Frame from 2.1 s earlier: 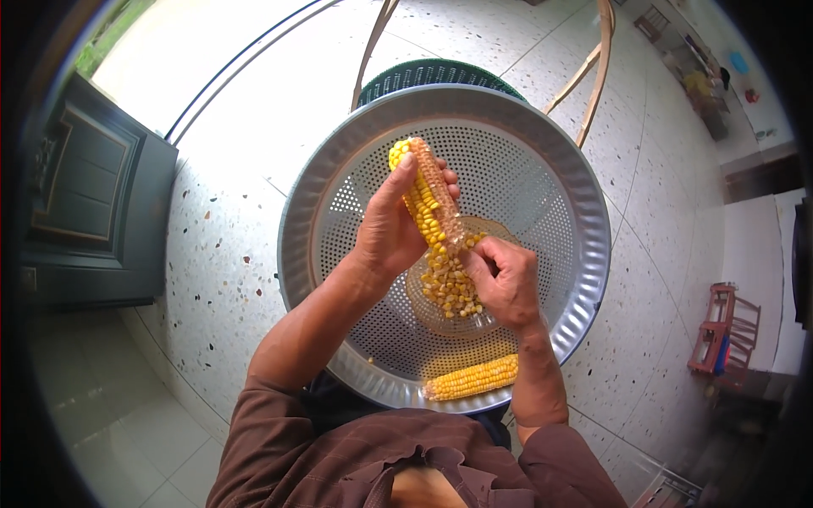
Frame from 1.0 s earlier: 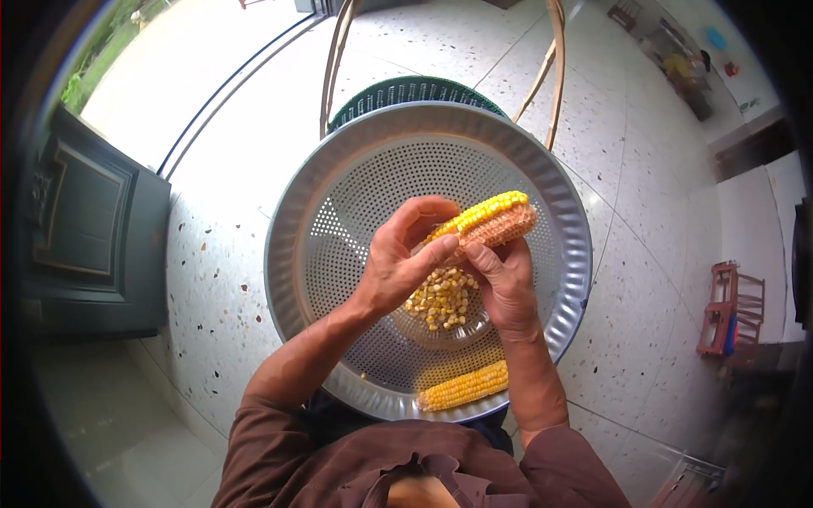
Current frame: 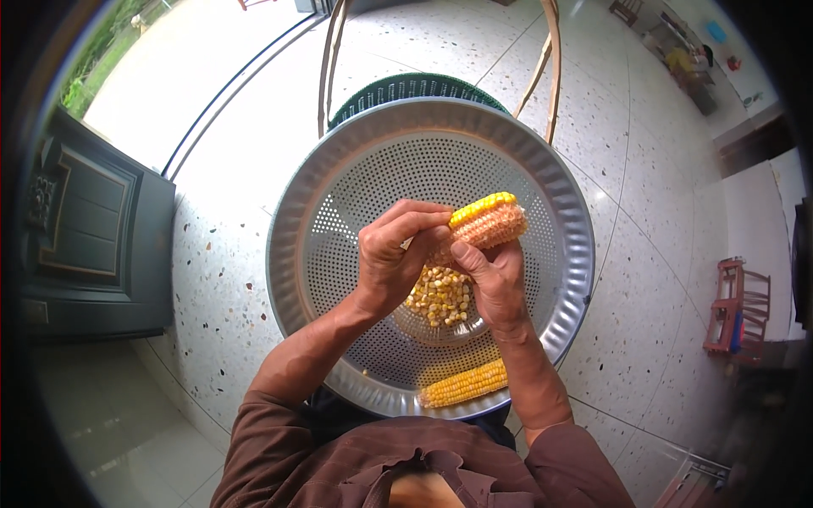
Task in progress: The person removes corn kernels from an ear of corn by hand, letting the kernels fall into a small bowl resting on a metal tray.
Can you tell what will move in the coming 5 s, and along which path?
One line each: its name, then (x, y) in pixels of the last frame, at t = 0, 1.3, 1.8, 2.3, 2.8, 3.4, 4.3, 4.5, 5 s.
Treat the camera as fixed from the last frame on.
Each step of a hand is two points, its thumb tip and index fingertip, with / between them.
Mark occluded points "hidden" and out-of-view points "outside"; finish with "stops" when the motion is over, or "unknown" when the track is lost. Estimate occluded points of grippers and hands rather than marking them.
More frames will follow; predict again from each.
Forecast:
partly shelled ear of corn: (478, 229) (503, 216) (510, 214) (491, 222) (481, 226) (476, 226) (495, 215) stops
left hand: (444, 232)/(448, 221) (442, 227)/(438, 231) (450, 269)/(447, 263) (444, 232)/(445, 226) (450, 234)/(449, 217) (447, 233)/(439, 226) (452, 241)/(441, 243) (449, 269)/(444, 259) (437, 271)/(437, 264)
right hand: (459, 243)/(461, 221) (478, 232)/(491, 209) (511, 222)/(511, 203) (497, 227)/(491, 205) (466, 241)/(475, 211) (460, 241)/(473, 212) (489, 228)/(490, 206) (504, 220)/(503, 198) (512, 219)/(506, 196)

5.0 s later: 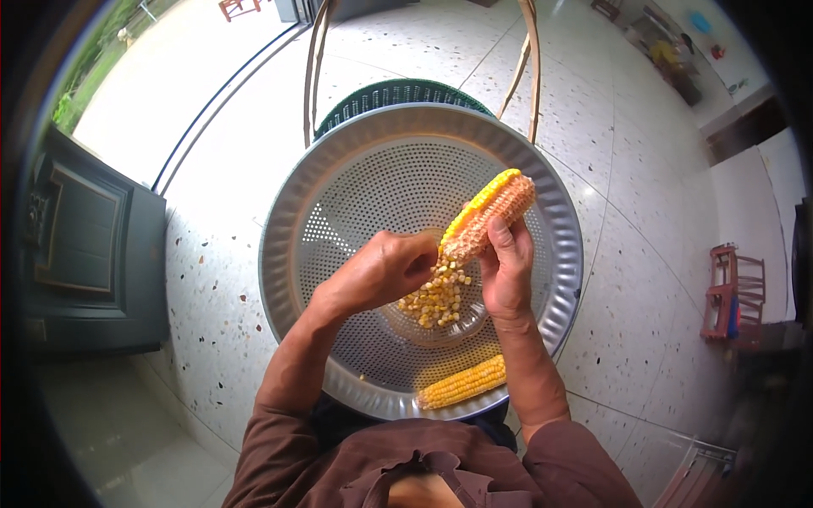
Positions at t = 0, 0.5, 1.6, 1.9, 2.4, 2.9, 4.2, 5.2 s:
partly shelled ear of corn: (486, 216) (488, 218) (419, 248) (417, 248) (408, 239) (410, 240) (401, 236) (393, 225)
left hand: (427, 273)/(427, 266) (426, 253)/(427, 247) (412, 203)/(419, 209) (411, 202)/(418, 208) (411, 205)/(428, 208) (411, 202)/(423, 207) (393, 191)/(419, 202) (369, 178)/(404, 192)
right hand: (498, 218)/(492, 196) (510, 216)/(481, 200) (430, 260)/(414, 234) (434, 259)/(412, 235) (427, 256)/(431, 225) (426, 260)/(434, 252) (444, 261)/(445, 258) (451, 243)/(454, 241)

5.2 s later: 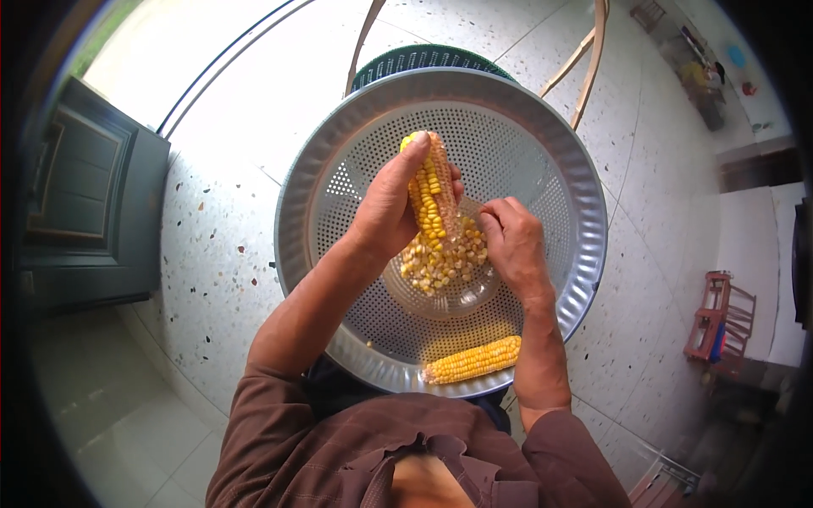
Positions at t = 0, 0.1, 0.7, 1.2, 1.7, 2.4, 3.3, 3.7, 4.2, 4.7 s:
partly shelled ear of corn: (431, 188) (434, 193) (438, 203) (442, 201) (444, 204) (429, 193) (445, 202) (437, 196) (418, 179) (443, 206)
left hand: (415, 134)/(446, 155) (421, 138)/(450, 158) (434, 154)/(458, 168) (450, 164)/(450, 161) (446, 158)/(456, 166) (415, 137)/(441, 157) (469, 187)/(450, 168) (430, 147)/(447, 158) (385, 122)/(419, 136) (438, 155)/(457, 170)
right hand: (481, 216)/(484, 214) (486, 212)/(490, 211) (466, 210)/(475, 210) (460, 214)/(464, 211) (465, 220)/(465, 214) (457, 233)/(465, 226) (469, 221)/(466, 217) (481, 218)/(480, 218) (462, 226)/(467, 228) (470, 219)/(475, 215)

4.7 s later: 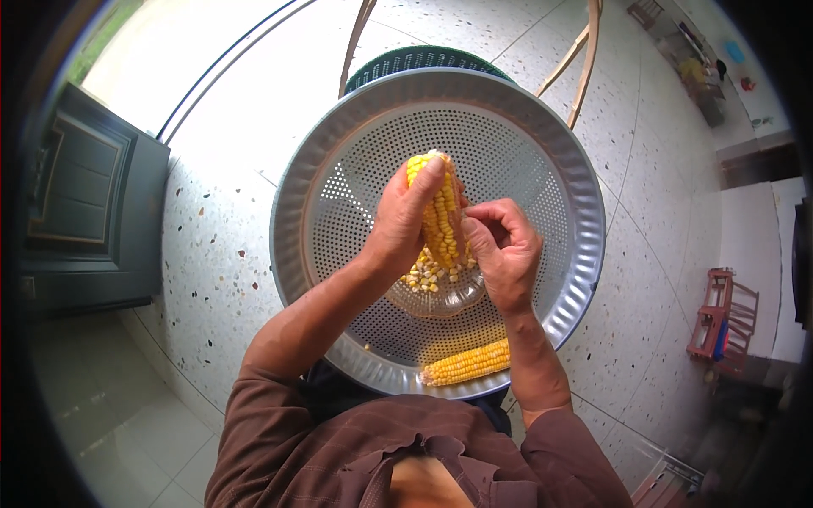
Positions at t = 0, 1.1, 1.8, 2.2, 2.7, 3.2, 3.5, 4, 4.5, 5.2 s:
partly shelled ear of corn: (437, 208) (441, 210) (426, 195) (454, 225) (487, 203) (492, 212) (493, 212) (489, 214) (493, 210) (515, 212)
left hand: (430, 157)/(450, 172) (441, 167)/(453, 172) (385, 130)/(438, 151) (435, 156)/(482, 187) (476, 201)/(472, 179) (473, 207)/(475, 194) (469, 207)/(475, 195) (467, 208)/(472, 196) (467, 205)/(466, 194) (463, 210)/(464, 206)
right hand: (464, 221)/(469, 217) (468, 223)/(471, 218) (465, 226)/(455, 221) (458, 253)/(435, 210) (459, 230)/(472, 191) (466, 231)/(482, 194) (465, 234)/(479, 197) (465, 234)/(480, 199) (468, 228)/(486, 197) (535, 210)/(512, 182)

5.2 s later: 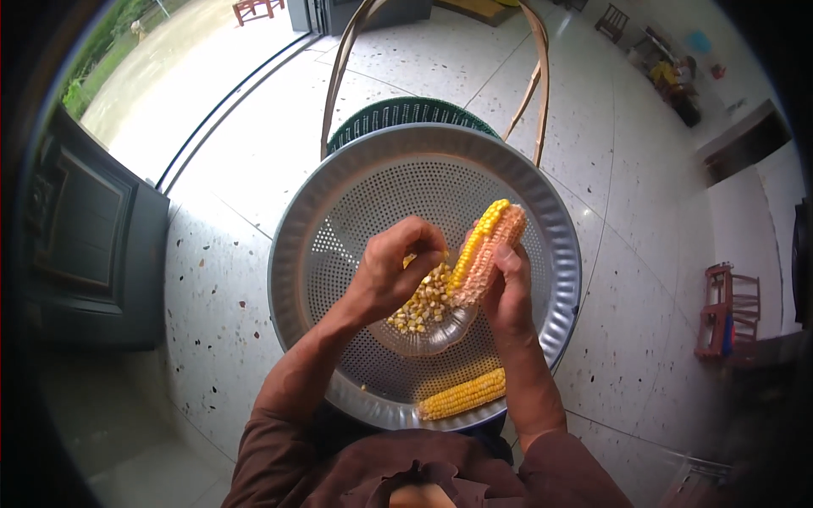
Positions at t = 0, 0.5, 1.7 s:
partly shelled ear of corn: (485, 253) (493, 249) (457, 259)
left hand: (437, 257)/(437, 253) (430, 292)/(430, 278) (443, 255)/(444, 240)
right hand: (502, 249)/(481, 226) (513, 243)/(488, 221) (445, 272)/(455, 235)

